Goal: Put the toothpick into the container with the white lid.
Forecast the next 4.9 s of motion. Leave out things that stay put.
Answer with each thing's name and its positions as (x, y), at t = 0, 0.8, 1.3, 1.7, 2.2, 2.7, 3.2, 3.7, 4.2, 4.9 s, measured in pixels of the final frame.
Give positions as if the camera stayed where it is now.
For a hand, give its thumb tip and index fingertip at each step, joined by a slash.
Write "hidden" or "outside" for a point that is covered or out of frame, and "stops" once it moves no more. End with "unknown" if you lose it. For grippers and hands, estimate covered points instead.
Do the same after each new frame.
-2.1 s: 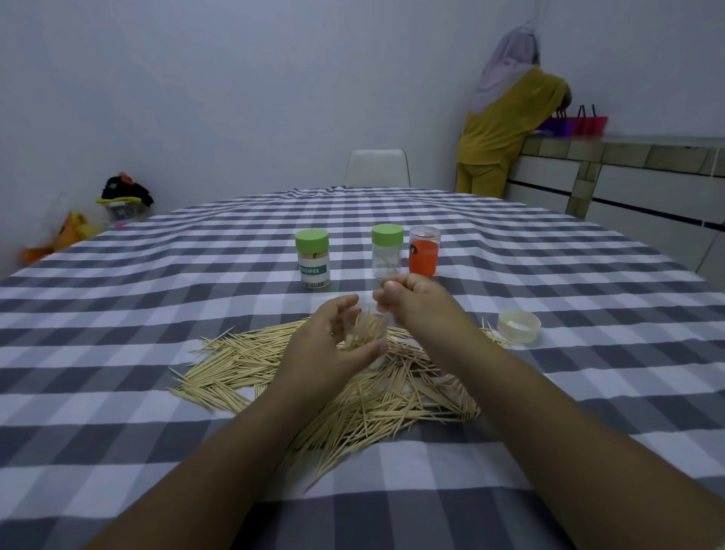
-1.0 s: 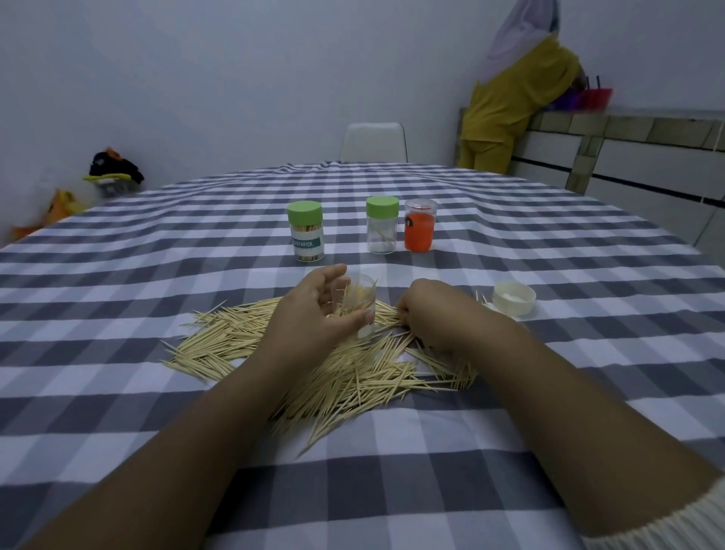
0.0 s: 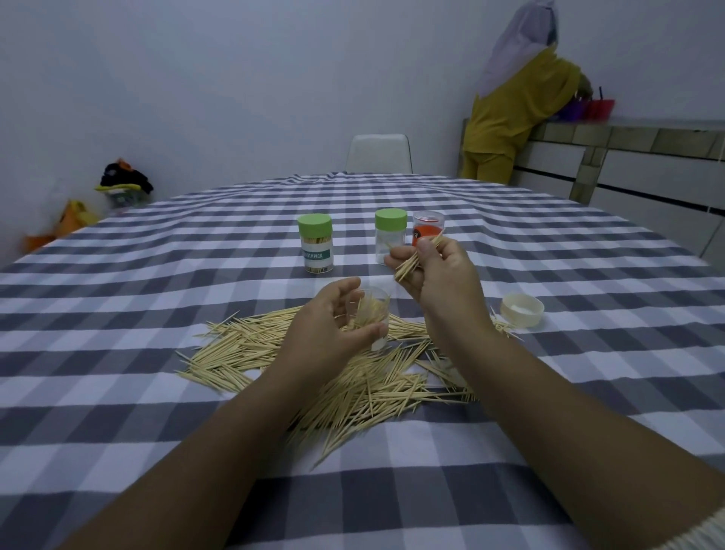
small bunch of toothpicks: hidden hidden hidden hidden hidden (416, 282) (416, 244) (385, 311) hidden hidden
left hand: (389, 327)/(360, 273) (393, 328)/(363, 271) (391, 331)/(362, 273) (390, 330)/(359, 273) (388, 331)/(358, 273) (392, 332)/(364, 277) (396, 335)/(366, 277) (395, 334)/(365, 276) (385, 329)/(355, 273) (374, 325)/(345, 271)
right hand: (424, 240)/(410, 239) (411, 268)/(396, 264) (424, 323)/(442, 324) (431, 325)/(416, 318) (434, 332)/(429, 322) (411, 275)/(402, 281) (416, 240)/(403, 237) (388, 273)/(376, 271) (411, 337)/(394, 310) (393, 334)/(393, 330)

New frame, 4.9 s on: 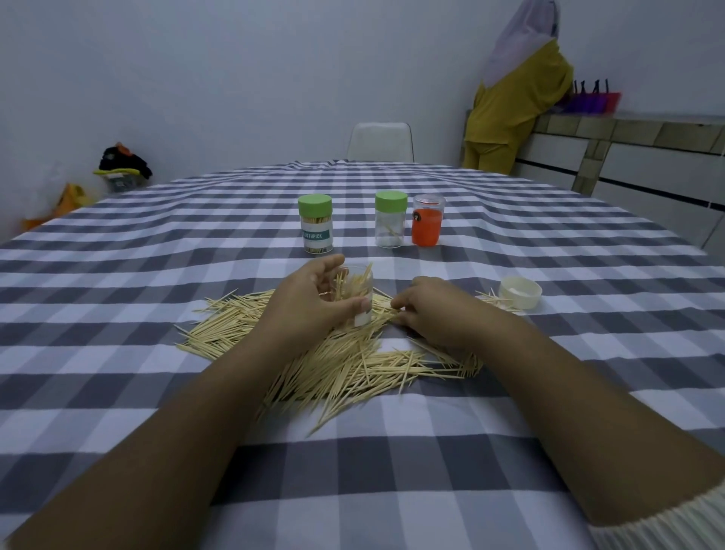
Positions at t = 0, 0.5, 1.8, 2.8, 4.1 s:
clear plastic toothpick container: (355, 297) (354, 299) (377, 305) stops
small bunch of toothpicks: hidden hidden (421, 243) (375, 292) hidden
left hand: (372, 302)/(344, 249) (373, 302)/(345, 249) (395, 314)/(367, 256) stops
right hand: (391, 313)/(391, 310) (398, 307)/(392, 298) (416, 240)/(406, 234) (384, 269)/(366, 258) (406, 264)/(389, 252)

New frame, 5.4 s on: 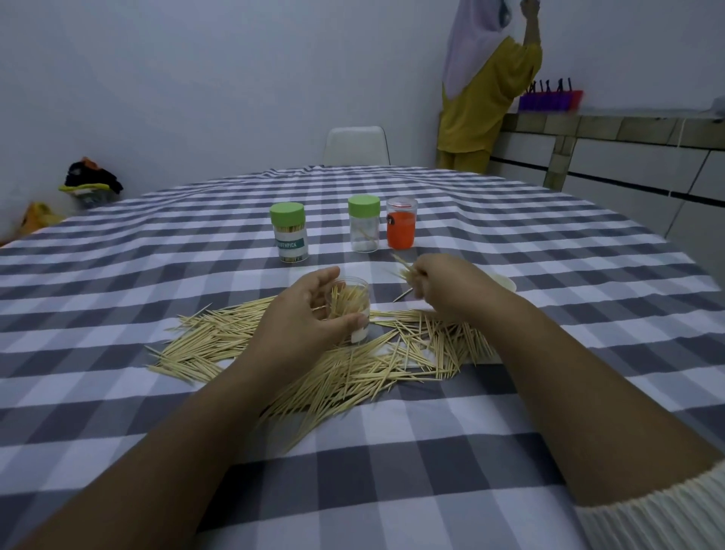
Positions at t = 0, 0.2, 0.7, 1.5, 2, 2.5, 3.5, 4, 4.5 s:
clear plastic toothpick container: (351, 311) (350, 309) (353, 311) (350, 313) (335, 311) (327, 308) (338, 311) (353, 315) (352, 314)
small bunch of toothpicks: (408, 272) (408, 264) (395, 244) (358, 294) hidden hidden hidden hidden hidden
small bunch of toothpicks: hidden hidden hidden hidden hidden hidden (395, 260) (376, 269) (360, 296)
left hand: (367, 317)/(339, 259) (367, 317)/(339, 259) (371, 317)/(339, 260) (369, 319)/(338, 261) (354, 316)/(330, 261) (342, 311)/(317, 260) (356, 312)/(329, 259) (372, 321)/(342, 264) (370, 322)/(344, 265)
right hand: (416, 285)/(410, 286) (403, 259)/(393, 264) (394, 229)/(381, 230) (367, 254)/(350, 260) (372, 332)/(353, 327) (350, 380)/(328, 354) (392, 246)/(379, 253) (376, 244)/(363, 247) (374, 251)/(353, 253)

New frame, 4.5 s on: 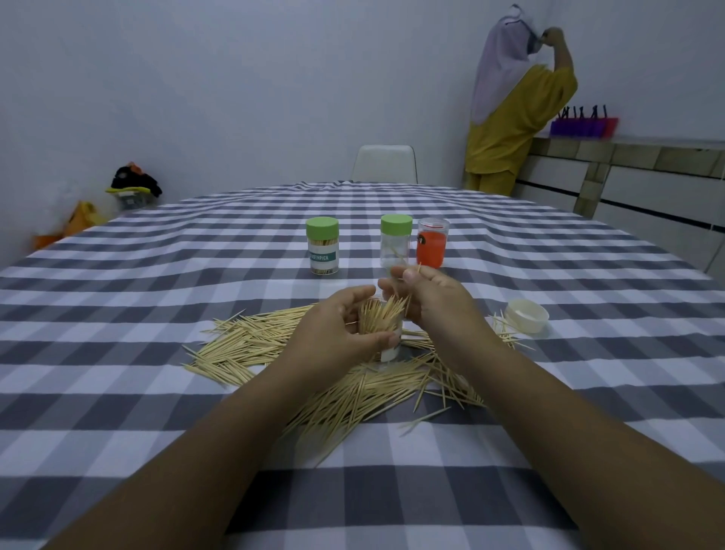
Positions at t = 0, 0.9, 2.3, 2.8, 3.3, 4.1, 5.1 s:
right hand: (408, 269)/(387, 270) (397, 290)/(399, 269) (464, 353)/(451, 325) (442, 359)/(455, 346) (449, 344)/(444, 332) (443, 245)/(429, 242) (488, 319)/(497, 328)

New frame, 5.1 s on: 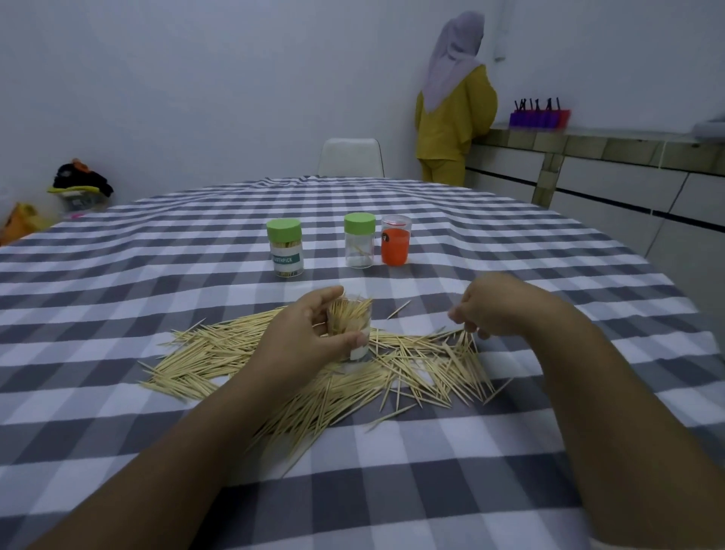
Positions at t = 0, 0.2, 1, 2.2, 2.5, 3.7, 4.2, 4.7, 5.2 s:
small bunch of toothpicks: hidden hidden hidden (409, 296) (389, 277) (363, 299) (362, 300) hidden hidden
right hand: (450, 315)/(459, 323) (468, 342)/(487, 349) (457, 349)/(457, 361) (402, 289)/(394, 299) (387, 264)/(372, 267) (372, 267)/(356, 272) (374, 270)/(363, 257) (381, 258)/(379, 258) (345, 288)/(340, 266)

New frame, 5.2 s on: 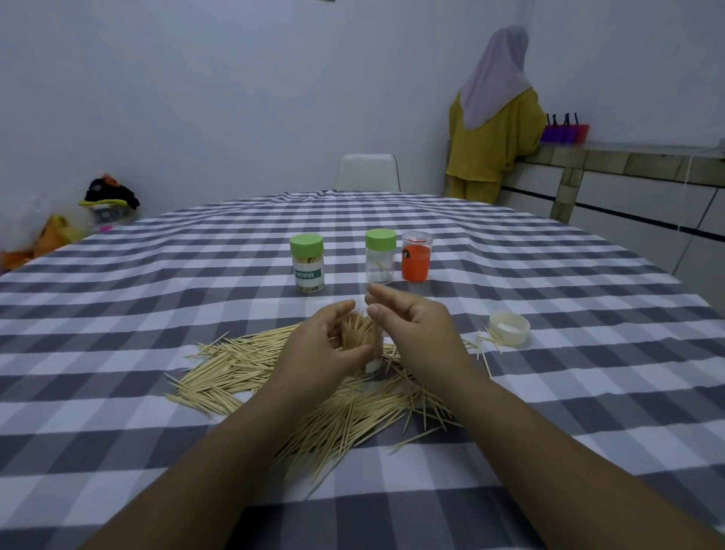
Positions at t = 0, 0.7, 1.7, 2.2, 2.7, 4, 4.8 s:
small bunch of toothpicks: hidden hidden hidden hidden (423, 347) (383, 310) hidden
right hand: (369, 306)/(364, 283) (493, 331)/(493, 333) (470, 335)/(454, 329) (433, 341)/(432, 345) (436, 364)/(440, 352) (376, 286)/(367, 288) (445, 328)/(430, 327)

